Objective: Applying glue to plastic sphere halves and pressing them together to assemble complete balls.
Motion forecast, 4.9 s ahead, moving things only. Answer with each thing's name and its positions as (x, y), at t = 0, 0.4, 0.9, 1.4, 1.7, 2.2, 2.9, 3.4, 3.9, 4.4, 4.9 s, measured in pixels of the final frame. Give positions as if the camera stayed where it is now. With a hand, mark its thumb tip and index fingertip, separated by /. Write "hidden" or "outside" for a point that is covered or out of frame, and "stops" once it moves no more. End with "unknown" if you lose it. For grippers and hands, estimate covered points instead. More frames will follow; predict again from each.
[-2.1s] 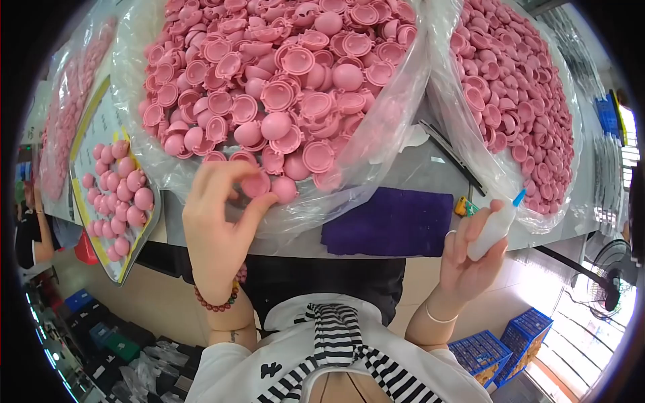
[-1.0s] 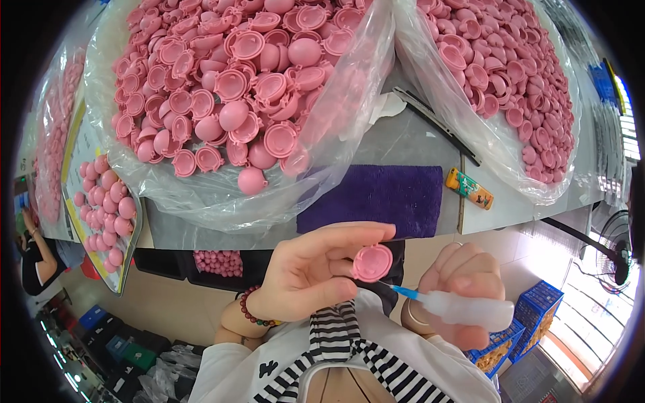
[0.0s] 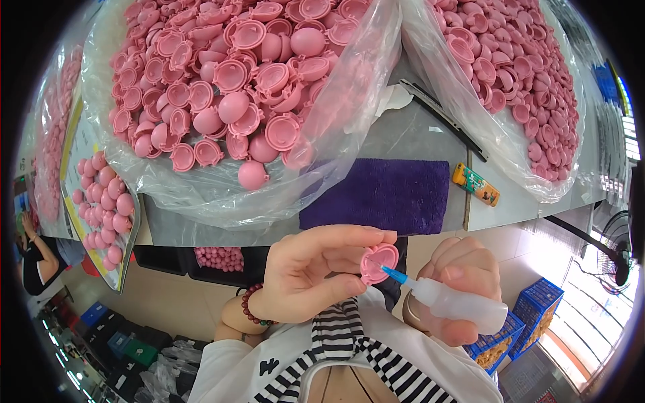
white glue bottle with blue nozzle: (456, 304) (462, 296) (454, 146) (426, 120) stops
pink rimmed half shell: (379, 263) (375, 259) (368, 268) (370, 290) (363, 272) (346, 252) (373, 249) (365, 253) (352, 267) (329, 274) (255, 319)
pink half shell with small ears: hidden hidden hidden hidden (536, 152) (421, 200) (385, 245) (372, 251) (361, 266) (331, 272) (257, 318)
left hand: (364, 293)/(369, 233) (365, 284)/(370, 234) (355, 282)/(369, 254) (342, 296)/(387, 252) (344, 302)/(358, 242) (331, 286)/(339, 212) (368, 264)/(371, 220) (375, 284)/(369, 224) (369, 311)/(365, 238) (294, 298)/(353, 248) (263, 364)/(260, 305)
right hand: (461, 360)/(446, 273) (463, 355)/(451, 261) (451, 158)/(472, 128) (538, 141)/(541, 128) (542, 141)/(546, 133) (427, 216)/(434, 184) (379, 249)/(387, 232) (371, 265)/(385, 262) (420, 240)/(433, 238) (440, 226)/(451, 225) (449, 221)/(460, 217)

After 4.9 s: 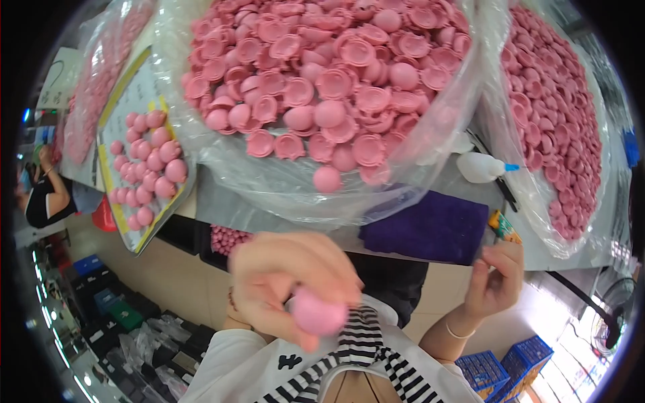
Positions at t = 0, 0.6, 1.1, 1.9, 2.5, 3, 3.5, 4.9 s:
purple cloth: (428, 228) (428, 228) (424, 225) (432, 228) (427, 237) (428, 302) (106, 81) (168, 14)
left hand: (310, 355)/(332, 297) (134, 176)/(123, 153) (367, 252)/(385, 235) (397, 242)/(416, 196) (396, 253)/(410, 233) (384, 308)/(406, 286) (99, 87)/(113, 52) (222, 287)/(189, 254)
right hand: (478, 256)/(488, 254) (465, 261)/(478, 245) (456, 254)/(462, 245) (460, 233)/(473, 214) (458, 244)/(470, 225) (430, 318)/(460, 294) (457, 245)/(457, 236) unknown

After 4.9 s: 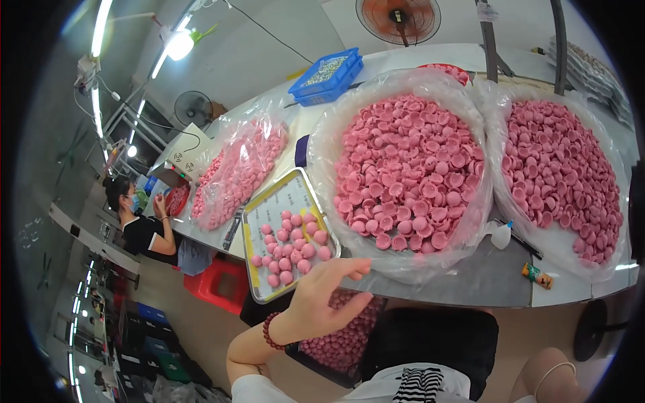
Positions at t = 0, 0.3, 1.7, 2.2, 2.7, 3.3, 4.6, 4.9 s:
white glue bottle with blue nozzle: (501, 236) (501, 236) (501, 236) (501, 236) (501, 236) (514, 245) (517, 269) (508, 266)
pink rimmed half shell: (402, 228) (402, 228) (402, 228) (402, 228) (402, 229) (425, 251) (476, 276) (476, 276)
left hand: (362, 293)/(361, 261) (452, 354)/(462, 341) (463, 300)/(464, 302) (398, 259)/(399, 257) (401, 237)/(398, 222) (421, 255)/(414, 253) (466, 293)/(473, 261) (466, 294)/(473, 263)

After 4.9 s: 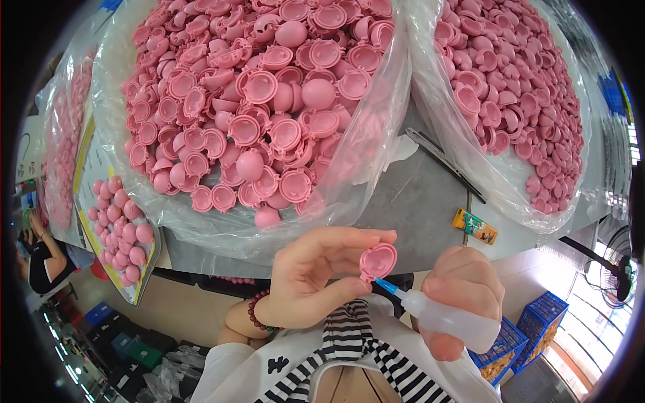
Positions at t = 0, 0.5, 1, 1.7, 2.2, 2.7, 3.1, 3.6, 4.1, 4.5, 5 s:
white glue bottle with blue nozzle: (450, 319) (463, 319) (485, 263) (408, 187) (408, 187) (408, 187) (408, 187) (479, 240) (472, 259) (432, 290) (467, 329)
pink rimmed half shell: (378, 261) (380, 267) (372, 263) (366, 288) (370, 272) (386, 277) (374, 284) (106, 234) hidden hidden hidden
pink half shell with small ears: hidden hidden hidden (505, 183) (408, 264) (395, 274) (382, 283) (108, 231) hidden hidden hidden
pink rimmed half shell: (202, 198) (202, 198) (202, 198) (202, 198) (202, 198) (202, 198) (202, 198) (202, 198) (197, 190) (370, 293) (372, 269)
left hand: (362, 288)/(371, 238) (371, 301)/(373, 248) (367, 286)/(367, 266) (351, 316)/(354, 269) (364, 293)/(363, 247) (382, 295)/(390, 254) (381, 312)/(384, 263) (119, 235)/(101, 224) (204, 209)/(191, 195) (375, 314)/(369, 278) (372, 296)/(376, 249)
right hand: (438, 382)/(433, 286) (452, 381)/(450, 278) (463, 293)/(480, 229) (498, 194)/(506, 173) (404, 270)/(411, 241) (392, 280)/(403, 263) (431, 261)/(459, 234) (451, 243)/(466, 210) (456, 276)/(467, 230) (430, 322)/(407, 272) (456, 371)/(468, 299)

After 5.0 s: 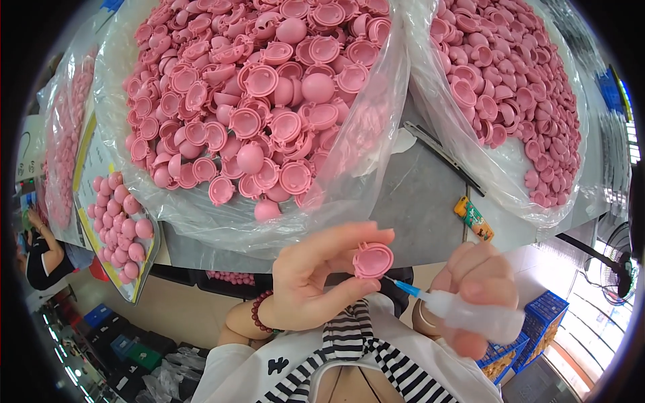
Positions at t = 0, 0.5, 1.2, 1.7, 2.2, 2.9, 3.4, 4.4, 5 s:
white glue bottle with blue nozzle: (472, 316) (456, 325) (450, 306) (418, 181) (418, 181) (418, 181) (418, 181) (460, 200) (458, 251)
pink rimmed half shell: (373, 260) (378, 267) (366, 258) (363, 302) (381, 278) (376, 270) (389, 271) (268, 342) hidden
pink half shell with small ears: hidden hidden hidden hidden (457, 238) (410, 227) (399, 268) (278, 344) hidden
left hand: (373, 289)/(377, 240) (374, 291)/(373, 248) (375, 279)/(370, 244) (343, 333)/(352, 272) (367, 307)/(379, 252) (369, 306)/(371, 238) (382, 284)/(390, 243) (256, 319)/(252, 291) (233, 204)/(219, 196)
right hand: (461, 363)/(471, 287) (443, 383)/(440, 290) (445, 368)/(446, 272) (473, 182)/(493, 153) (458, 241)/(468, 219) (415, 242)/(417, 215) (392, 272)/(403, 252) (428, 201)/(446, 179) (429, 260)/(452, 224)

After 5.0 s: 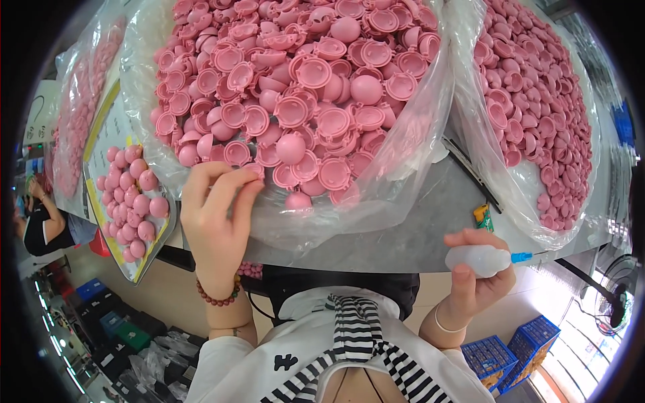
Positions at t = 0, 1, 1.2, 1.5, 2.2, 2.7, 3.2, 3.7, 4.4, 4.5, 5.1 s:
white glue bottle with blue nozzle: (480, 260) (503, 303) (472, 322) (477, 325) (476, 310) (448, 185) stops
pink rimmed half shell: (253, 173) (413, 262) (404, 264) (407, 266) (395, 260) (398, 286) (415, 273) (397, 284) (412, 269) (423, 270) (414, 267)
pink half shell with small ears: hidden hidden hidden hidden hidden hidden (495, 222) (436, 227) (463, 257) (465, 277) (421, 270)
left hand: (258, 193)/(247, 183) (387, 298)/(396, 239) (383, 292)/(393, 239) (387, 295)/(396, 245) (388, 292)/(391, 249) (341, 297)/(384, 244) (387, 290)/(411, 232) (371, 276)/(420, 244) (383, 270)/(425, 234) (401, 284)/(429, 236) (410, 301)/(421, 241)
right hand: (450, 266)/(473, 234) (489, 358)/(494, 283) (459, 385)/(461, 297) (459, 387)/(460, 297) (464, 376)/(474, 280) (470, 202)/(491, 178) (495, 222)/(498, 211) (442, 242)/(448, 214) (447, 263)/(465, 238) (448, 277)/(475, 254) (415, 281)/(425, 276)

